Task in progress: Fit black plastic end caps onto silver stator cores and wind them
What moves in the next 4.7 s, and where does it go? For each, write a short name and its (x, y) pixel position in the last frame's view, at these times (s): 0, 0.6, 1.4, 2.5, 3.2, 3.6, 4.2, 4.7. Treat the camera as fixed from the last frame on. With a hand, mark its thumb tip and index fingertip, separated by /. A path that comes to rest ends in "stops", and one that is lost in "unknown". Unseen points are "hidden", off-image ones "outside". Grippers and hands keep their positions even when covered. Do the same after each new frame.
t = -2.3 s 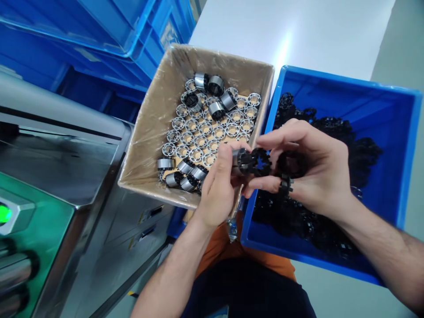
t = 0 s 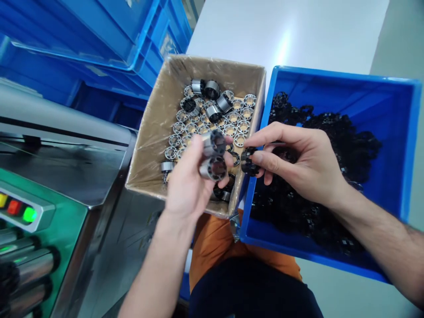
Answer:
silver stator core: (213, 143) (229, 165) hidden (225, 185) hidden hidden hidden hidden
silver stator core: (213, 168) (228, 186) (236, 171) (229, 162) (234, 169) (222, 158) (218, 167) (215, 174)
black plastic end cap: (250, 162) (239, 166) hidden hidden hidden hidden hidden hidden
black plastic end cap: (285, 155) (274, 166) hidden (237, 161) (239, 168) hidden hidden hidden
left hand: (216, 137)/(223, 143) (226, 146)/(243, 148) (231, 158)/(251, 169) (211, 140)/(241, 147) (224, 150)/(249, 153) (232, 153)/(224, 142) (268, 209)/(258, 174) (262, 228)/(258, 244)
right hand: (244, 158)/(241, 151) (244, 159)/(236, 162) (259, 151)/(252, 147) (233, 184)/(233, 154) (235, 190)/(230, 166) (307, 110)/(313, 100) (306, 173)/(317, 133) (371, 250)/(328, 193)

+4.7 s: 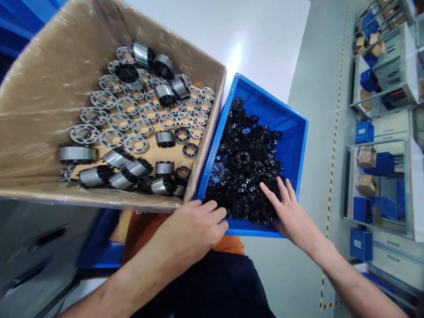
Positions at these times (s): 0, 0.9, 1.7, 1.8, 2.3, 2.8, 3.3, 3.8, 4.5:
silver stator core: hidden hidden hidden hidden (180, 142) (192, 153) (190, 170) (202, 163) (204, 168)
black plastic end cap: hidden hidden hidden hidden hidden (263, 148) (217, 155) (211, 162) (211, 167)
left hand: (215, 221)/(211, 235) (218, 216)/(212, 232) (222, 218)/(214, 231) (227, 228)/(219, 228) (196, 135)/(186, 132) (209, 127)/(204, 153) (239, 179)/(213, 166) (201, 147)/(211, 143) (208, 153)/(217, 148)
right hand: (283, 221)/(264, 185) (248, 193)/(265, 156) (246, 172)/(254, 141) (245, 163)/(247, 135) (247, 149)/(251, 127) (249, 148)/(257, 141) (208, 167)/(226, 151) (217, 154)/(211, 156) (204, 171)/(207, 164)

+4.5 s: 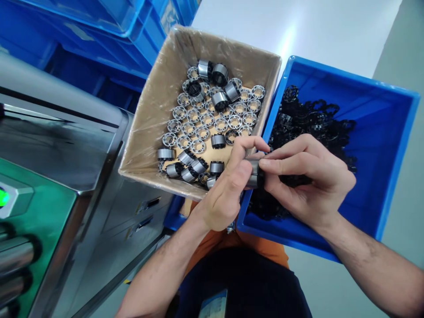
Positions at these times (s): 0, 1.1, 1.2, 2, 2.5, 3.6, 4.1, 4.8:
silver stator core: hidden (239, 157) (240, 161) (249, 168) (230, 160) hidden hidden hidden
silver stator core: hidden hidden hidden hidden hidden (212, 123) (232, 158) (242, 166)
silver stator core: hidden hidden hidden hidden hidden (221, 148) (240, 187) (239, 187)
black plastic end cap: hidden (279, 154) (274, 162) (259, 169) hidden hidden hidden hidden
black plastic end cap: hidden hidden hidden hidden hidden (328, 143) (316, 141) (263, 167)
black plastic end cap: hidden hidden hidden hidden hidden hidden (339, 136) (297, 173)
left hand: (259, 160)/(266, 152) (239, 141)/(250, 143) (230, 139)/(249, 155) (247, 158)/(265, 157) (245, 158)/(234, 147) (231, 134)/(225, 125) (258, 154)/(249, 155) (238, 160)/(254, 150)
right hand: (253, 178)/(258, 173) (262, 185)/(292, 174) (257, 191)/(285, 182) (244, 194)/(260, 174) (296, 148)/(304, 128) (307, 148)/(303, 148) (301, 141)/(307, 135) (249, 193)/(260, 157)

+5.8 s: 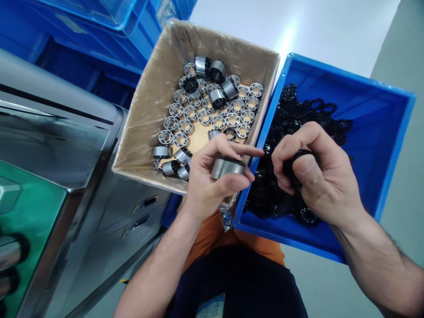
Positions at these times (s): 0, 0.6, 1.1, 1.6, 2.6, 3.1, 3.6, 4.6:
silver stator core: (236, 176) (234, 185) hidden hidden hidden hidden hidden hidden
silver stator core: (229, 170) (239, 162) (239, 166) (240, 170) hidden hidden hidden hidden
silver stator core: hidden hidden hidden hidden (227, 154) (241, 169) (241, 171) (233, 167)
black plastic end cap: (296, 167) (271, 169) (256, 167) (258, 174) hidden hidden hidden hidden
black plastic end cap: hidden hidden (286, 173) (284, 182) (258, 164) (253, 168) (254, 169) hidden
black plastic end cap: hidden hidden hidden hidden (296, 169) (289, 172) (292, 175) (287, 161)
left hand: (236, 161)/(239, 170) (232, 151)/(258, 153) (234, 159)/(258, 135) (255, 177)/(267, 140) (223, 118)/(242, 138) (239, 149)/(255, 146) (237, 153)/(257, 150) (228, 151)/(246, 163)
right hand: (272, 164)/(277, 163) (251, 191)/(275, 172) (239, 190)/(249, 154) (241, 200)/(252, 162) (245, 192)/(256, 152) (240, 188)/(250, 158) (239, 193)/(251, 159) (268, 172)/(270, 155)

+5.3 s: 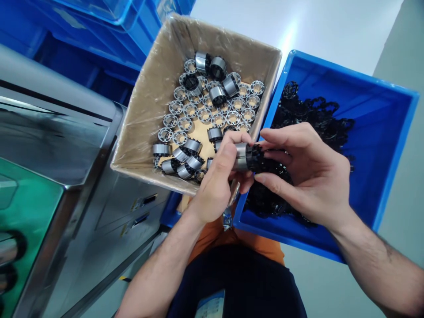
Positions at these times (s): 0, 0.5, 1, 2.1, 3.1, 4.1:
silver stator core: hidden hidden hidden (183, 108) (235, 169) (227, 178)
black plastic end cap: hidden hidden hidden hidden (279, 132) (266, 143)
black plastic end cap: hidden hidden hidden hidden (292, 166) (297, 184)
left hand: (231, 139)/(254, 149) (237, 143)/(260, 139) (241, 143)/(261, 141) (190, 127)/(181, 118) (277, 186)/(252, 167) (261, 176)/(245, 175)
right hand: (253, 178)/(258, 140) (248, 180)/(260, 142) (250, 176)/(242, 174) (277, 153)/(271, 143) (272, 157)/(283, 148) (255, 175)/(256, 162)

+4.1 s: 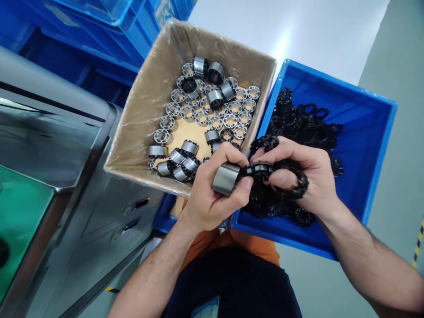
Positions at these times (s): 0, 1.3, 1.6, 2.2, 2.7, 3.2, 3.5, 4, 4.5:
silver stator core: hidden hidden (210, 165) (234, 161) (240, 168) (202, 159) (221, 153) hidden hidden
silver stator core: hidden hidden hidden hidden hidden hidden (176, 156) (238, 163) (241, 171)
black plastic end cap: (259, 170) (248, 174) hidden hidden hidden hidden hidden hidden hidden
black plastic end cap: (264, 146) (266, 151) (277, 141) (259, 171) (255, 172) (195, 163) hidden hidden hidden
black plastic end cap: hidden hidden hidden hidden hidden (282, 159) (263, 167) (259, 165) (250, 173)
black plastic end cap: (293, 184) (266, 199) (297, 180) (286, 188) (286, 189) (303, 168) (293, 181) (290, 183) (280, 194)
right hand: (254, 176)/(254, 163) (235, 193)/(246, 175) (258, 169)/(276, 127) (257, 171)/(253, 156) (259, 166)/(254, 165) (274, 152)/(280, 144) (261, 158)/(260, 153) (258, 160)/(256, 152) (255, 171)/(250, 169)

